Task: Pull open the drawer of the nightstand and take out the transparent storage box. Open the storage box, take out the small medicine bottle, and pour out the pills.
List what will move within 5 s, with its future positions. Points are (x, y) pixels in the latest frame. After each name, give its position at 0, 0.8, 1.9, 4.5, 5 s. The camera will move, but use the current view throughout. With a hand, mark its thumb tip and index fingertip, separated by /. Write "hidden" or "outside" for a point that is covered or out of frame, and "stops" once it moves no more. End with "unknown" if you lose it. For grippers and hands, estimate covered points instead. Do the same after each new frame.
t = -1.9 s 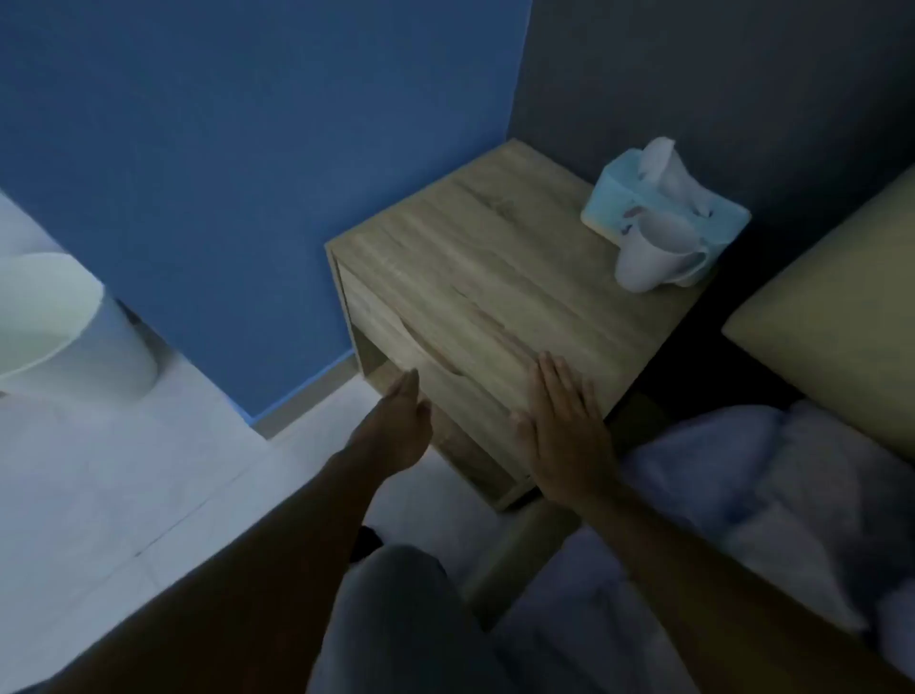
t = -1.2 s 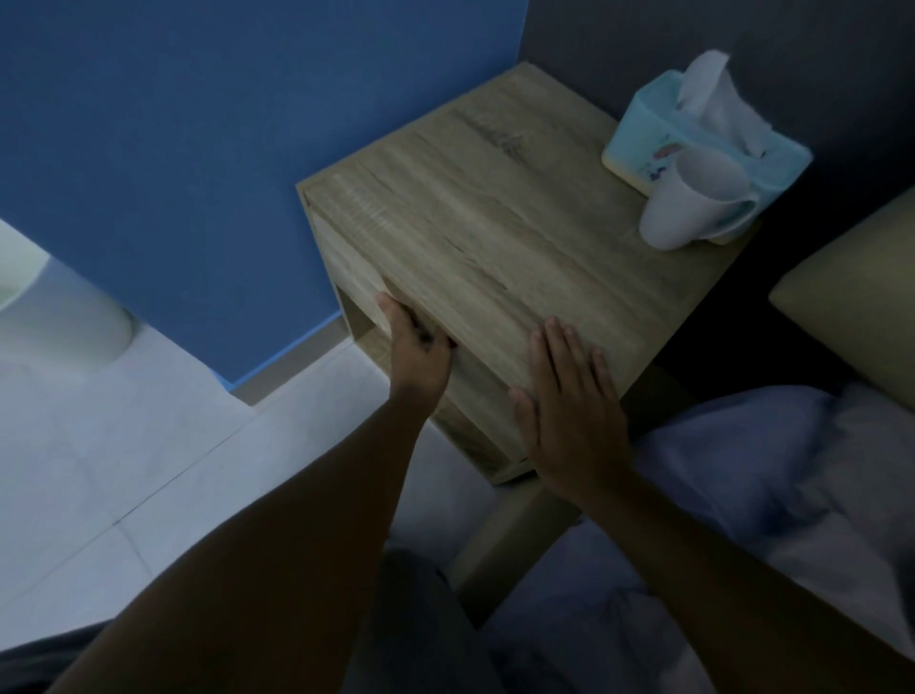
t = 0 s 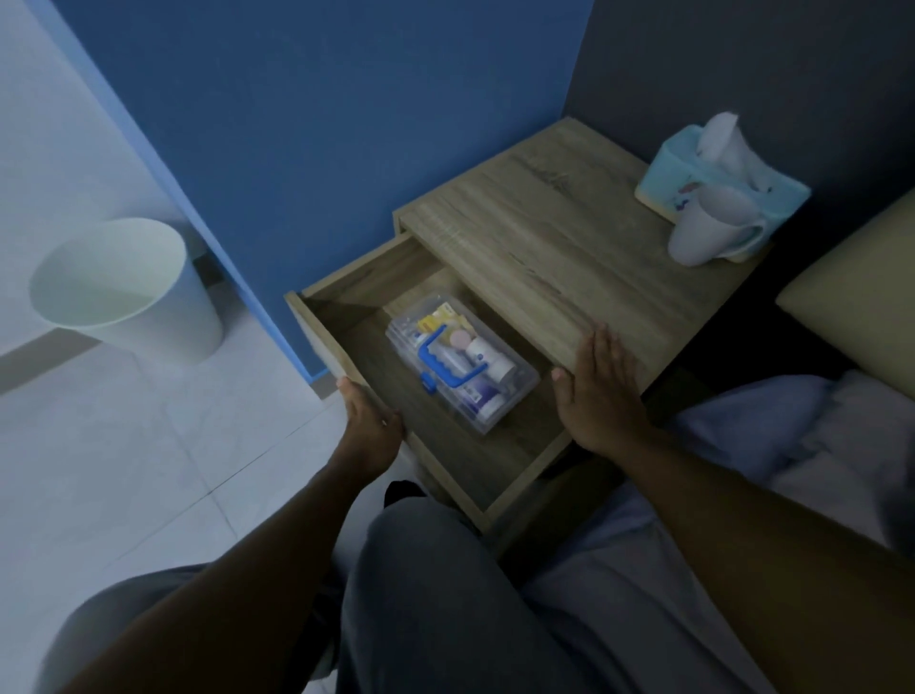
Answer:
wooden nightstand drawer: (422, 379) (453, 367) stops
transparent storage box with blue handle: (462, 363) (459, 362) (510, 209) (504, 218) (505, 215)
pink bottle cap: (459, 339) (459, 339) (459, 339) (459, 339) (509, 192)
left hand: (405, 412)/(347, 369) (417, 328)/(411, 328) (461, 148)/(444, 165) (459, 250)/(466, 185) (459, 250)/(468, 189)
right hand: (560, 368)/(589, 333) (499, 380)/(536, 367) (574, 212)/(598, 208) (608, 210)/(654, 168) (506, 188)/(495, 182)

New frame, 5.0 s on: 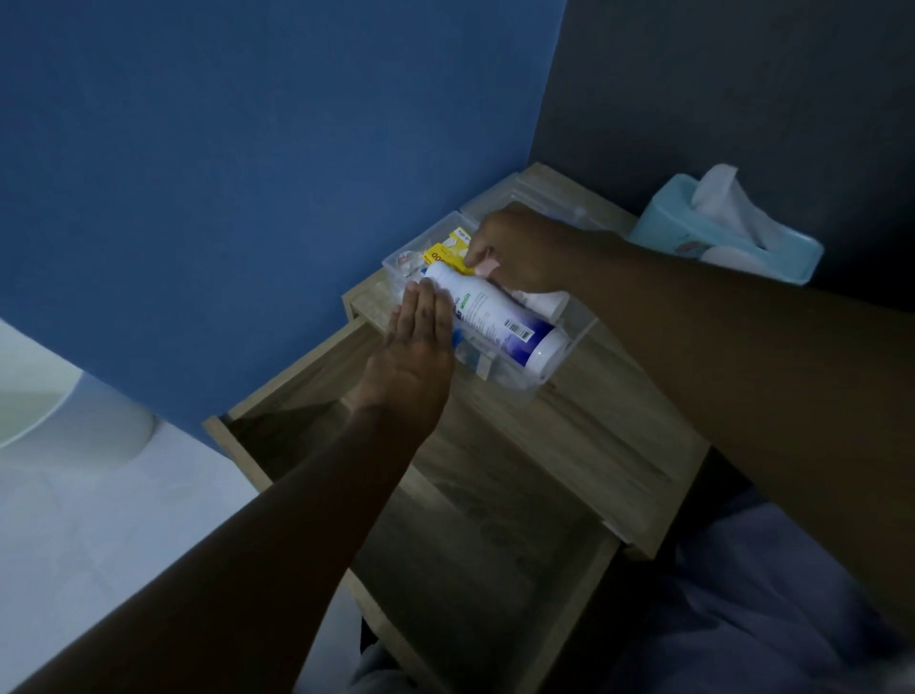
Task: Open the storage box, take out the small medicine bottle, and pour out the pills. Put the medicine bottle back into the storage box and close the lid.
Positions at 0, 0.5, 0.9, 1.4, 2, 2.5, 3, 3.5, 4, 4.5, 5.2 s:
small clear medicine bottle: hidden (505, 269) (558, 269) (656, 282) (652, 316) (641, 338) (630, 387) (606, 416) stops
pink bottle cap: (486, 266) (507, 255) (582, 251) (739, 271) (701, 292) (756, 245) (702, 395) (643, 441) (653, 449) stops
white mug: (736, 263) (736, 263) (736, 263) (736, 263) (736, 263) (736, 263) (736, 263) (736, 263) (736, 263) (757, 295) (736, 300)
left hand: (432, 352)/(437, 279) (436, 363)/(436, 279) (528, 241)/(547, 274) (644, 235)/(678, 266) (617, 284)/(650, 293) (610, 353)/(642, 320) (659, 409)/(640, 369) (620, 424)/(612, 391) (607, 461)/(591, 397) (586, 476)/(563, 412) (592, 471)/(567, 403)
right hand: (483, 269)/(469, 259) (507, 262)/(496, 242) (578, 260)/(572, 249) (732, 284)/(687, 214) (682, 340)/(640, 177) (762, 291)/(737, 178) (699, 410)/(728, 412) (643, 459)/(651, 451) (667, 475)/(671, 426) (722, 347)/(744, 285) (694, 324)/(740, 247)

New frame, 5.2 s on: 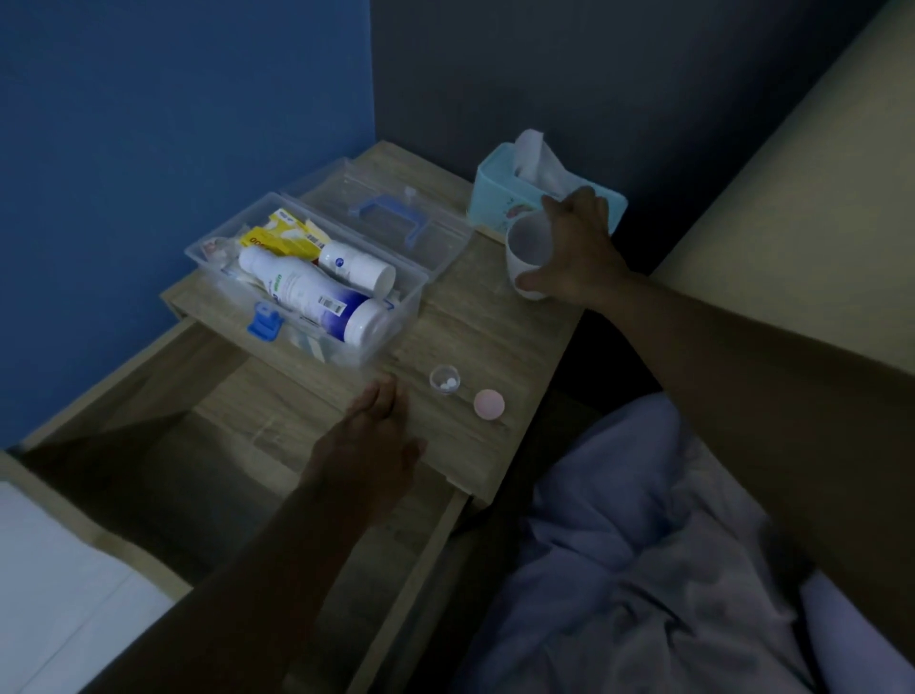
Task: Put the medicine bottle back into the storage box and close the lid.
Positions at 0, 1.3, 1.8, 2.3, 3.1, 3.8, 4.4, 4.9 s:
white mug: (533, 255) (492, 340) (521, 317) stops
left hand: (427, 435)/(404, 374) (338, 412)/(344, 407) unknown
right hand: (513, 283)/(544, 206) (441, 275)/(450, 225) unknown

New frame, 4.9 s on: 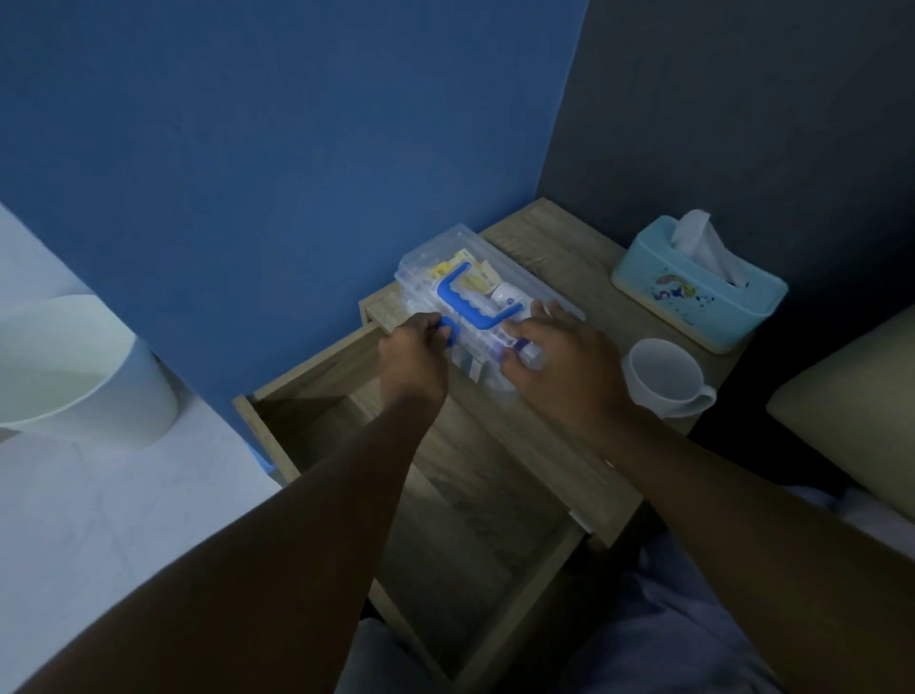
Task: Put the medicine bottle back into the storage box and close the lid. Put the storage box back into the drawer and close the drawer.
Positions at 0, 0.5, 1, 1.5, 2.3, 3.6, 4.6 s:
wooden nightstand drawer: (422, 501) (422, 501) (422, 501) (422, 501) (422, 501) (395, 491) (431, 454)
transparent storage box with blue handle: (483, 308) (484, 308) (484, 309) (477, 323) (408, 458) (401, 476) (401, 476)
left hand: (439, 324)/(433, 312) (459, 369)/(430, 308) (427, 257)/(399, 249) (412, 274)/(394, 294) (353, 398)/(326, 393) (352, 497)/(291, 416) (427, 440)/(374, 392)
right hand: (505, 347)/(513, 316) (504, 351)/(511, 318) (537, 316)/(577, 294) (538, 325)/(560, 327) (466, 477)/(505, 451) (481, 478)/(480, 431) (502, 460)/(501, 417)

